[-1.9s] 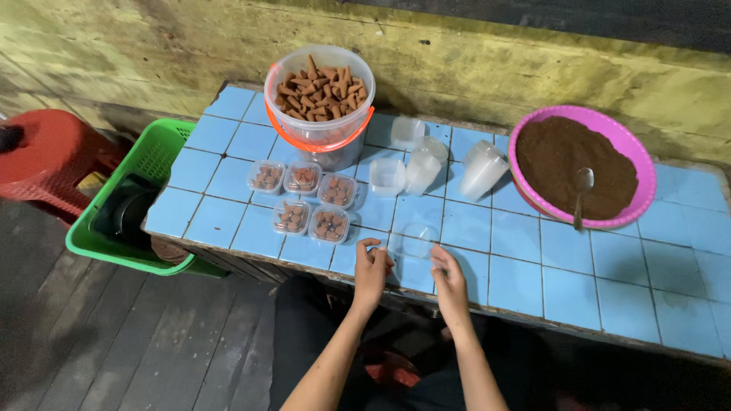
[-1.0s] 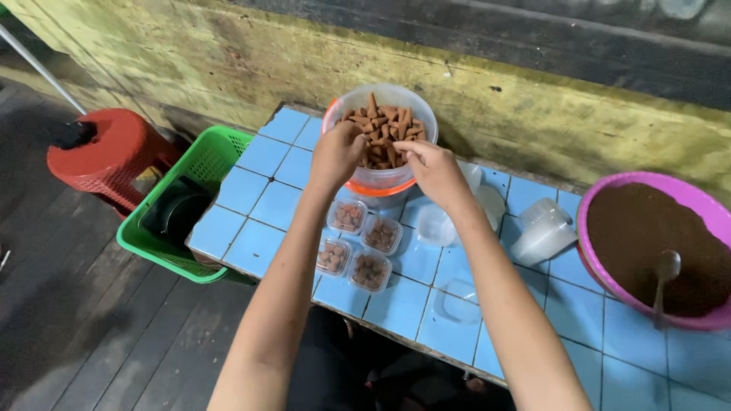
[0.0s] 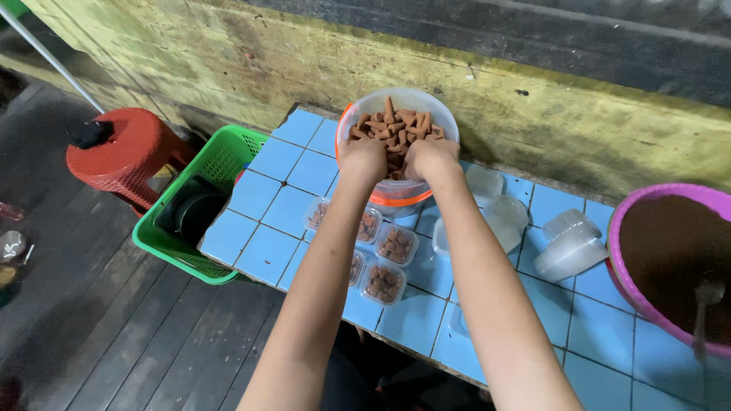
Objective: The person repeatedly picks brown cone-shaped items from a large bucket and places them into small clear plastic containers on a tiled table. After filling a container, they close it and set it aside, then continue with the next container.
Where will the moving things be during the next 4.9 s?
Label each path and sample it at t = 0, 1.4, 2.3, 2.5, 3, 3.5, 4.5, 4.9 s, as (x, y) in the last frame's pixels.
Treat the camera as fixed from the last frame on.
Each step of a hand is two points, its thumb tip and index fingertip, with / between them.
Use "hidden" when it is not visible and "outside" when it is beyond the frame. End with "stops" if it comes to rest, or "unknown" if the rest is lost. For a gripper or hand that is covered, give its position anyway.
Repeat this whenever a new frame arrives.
brown incense cone: hidden hidden (427, 203) (453, 248) (473, 310) (470, 312) (465, 316) (466, 318)
brown incense cone: hidden hidden (466, 212) (489, 257) (504, 315) (502, 321) (494, 326) (481, 321)
left hand: (375, 156)/(380, 162) (385, 165)/(379, 162) (426, 200)/(423, 197) (443, 244)/(447, 240) (464, 306)/(468, 306) (465, 306)/(461, 305) (467, 315)/(470, 300) (457, 312)/(463, 305)
right hand: (407, 169)/(414, 163) (400, 160)/(400, 153) (464, 220)/(465, 201) (488, 265)/(490, 246) (501, 322)/(503, 307) (498, 331)/(498, 315) (495, 332)/(492, 323) (483, 328)/(482, 324)

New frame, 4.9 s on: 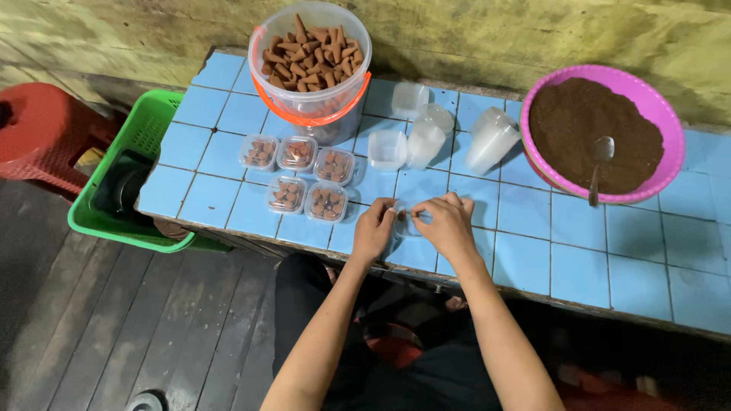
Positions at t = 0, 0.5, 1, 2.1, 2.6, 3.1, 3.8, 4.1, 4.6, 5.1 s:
left hand: (391, 210)/(397, 204) (393, 211)/(398, 207) (402, 214)/(398, 206) (400, 209)/(400, 207) (401, 210)/(401, 206) (407, 212)/(401, 207) (407, 209)/(401, 210) (398, 206)/(394, 198) (408, 212)/(401, 212) (402, 209)/(402, 211)
right hand: (416, 219)/(414, 216) (412, 220)/(412, 216) (411, 219)/(412, 216) (411, 222)/(409, 217) (412, 217)/(410, 212) (423, 214)/(418, 206) (428, 223)/(426, 210) (428, 225)/(431, 201) stops

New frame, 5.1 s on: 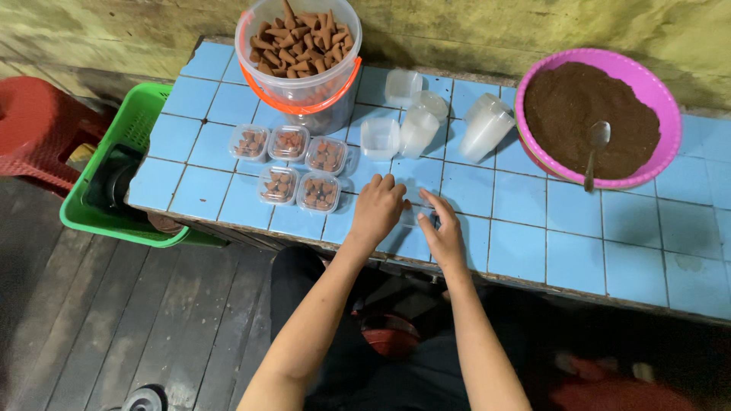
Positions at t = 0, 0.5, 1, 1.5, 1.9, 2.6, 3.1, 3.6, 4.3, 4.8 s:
left hand: (397, 198)/(396, 200) (401, 203)/(400, 201) (402, 204)/(400, 201) (394, 194)/(393, 187) (389, 196)/(394, 193) (380, 199)/(383, 206) (380, 198)/(378, 211) (322, 116)/(323, 123) (297, 75)/(289, 72) (309, 67)/(287, 65)
right hand: (418, 214)/(419, 190) (419, 214)/(420, 189) (419, 214)/(420, 189) (420, 216)/(421, 189) (420, 216)/(423, 189) (450, 205)/(443, 215) (452, 204)/(441, 208) (428, 145)/(422, 146) (327, 31)/(301, 25) (312, 67)/(300, 70)

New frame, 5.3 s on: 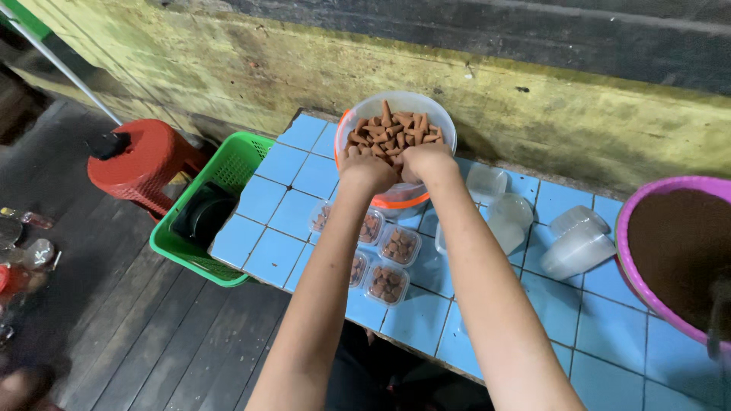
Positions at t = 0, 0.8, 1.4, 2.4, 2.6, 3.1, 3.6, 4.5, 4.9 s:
brown incense cone: hidden hidden hidden hidden hidden (449, 160) (556, 277) (494, 327) (489, 323)
left hand: (400, 161)/(377, 161) (398, 164)/(386, 162) (399, 167)/(382, 161) (394, 174)/(381, 173) (393, 173)/(385, 171) (389, 163)/(390, 161) (374, 192)/(386, 195) (470, 315)/(471, 321) (470, 314)/(471, 323)
right hand: (408, 171)/(406, 172) (407, 172)/(406, 178) (409, 171)/(406, 175) (407, 165)/(392, 161) (392, 158)/(389, 153) (456, 164)/(459, 147) (558, 281)/(562, 266) (495, 338)/(493, 332) (490, 334)/(492, 326)

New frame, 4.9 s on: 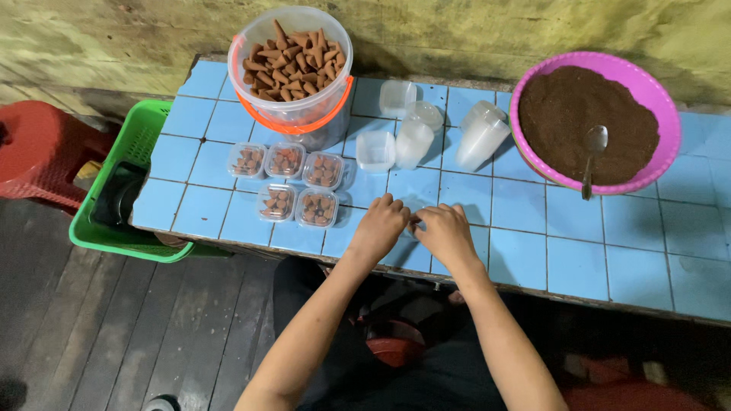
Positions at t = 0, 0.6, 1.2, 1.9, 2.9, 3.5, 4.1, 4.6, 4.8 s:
left hand: (395, 216)/(397, 224) (394, 214)/(396, 218) (395, 211)/(394, 207) (383, 213)/(386, 207) (381, 213)/(383, 209) (370, 212)/(373, 224) (292, 109)/(297, 116) (288, 95)/(284, 97) (296, 92)/(284, 89)
right hand: (413, 228)/(415, 221) (413, 224)/(414, 219) (409, 226)/(408, 220) (410, 228)/(404, 219) (454, 225)/(449, 215) (451, 222)/(445, 215) (403, 134)/(393, 131) (318, 70)/(292, 66) (310, 81)/(301, 85)

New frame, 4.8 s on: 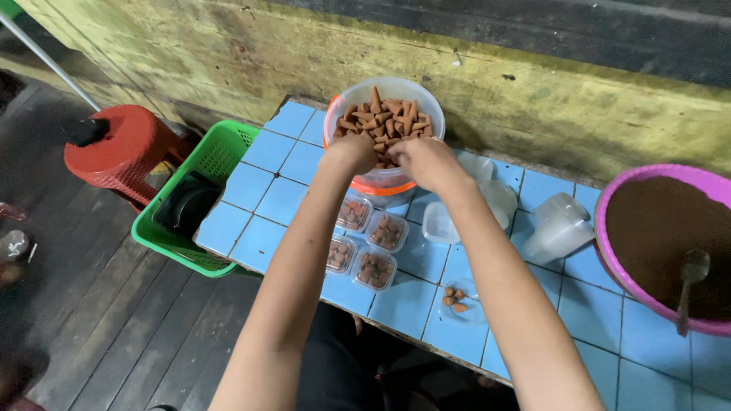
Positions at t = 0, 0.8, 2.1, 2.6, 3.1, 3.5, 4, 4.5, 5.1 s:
brown incense cone: hidden hidden hidden hidden (381, 160) (428, 246) (450, 297) hidden hidden
brown incense cone: hidden hidden (388, 150) (403, 155) (462, 189) (472, 281) (465, 316) (463, 318) hidden
left hand: (378, 153)/(366, 146) (367, 160)/(368, 157) (370, 149)/(369, 153) (369, 142)/(371, 137) (379, 158)/(382, 158) (416, 241)/(421, 238) (441, 297)/(442, 301) (451, 302)/(450, 300) (451, 308)/(448, 299)
right hand: (402, 153)/(390, 152) (392, 160)/(401, 170) (390, 152)/(386, 145) (413, 158)/(406, 149) (467, 188)/(473, 176) (479, 280)/(482, 268) (471, 313)/(469, 307) (464, 320)/(464, 315) (464, 318)/(463, 313)

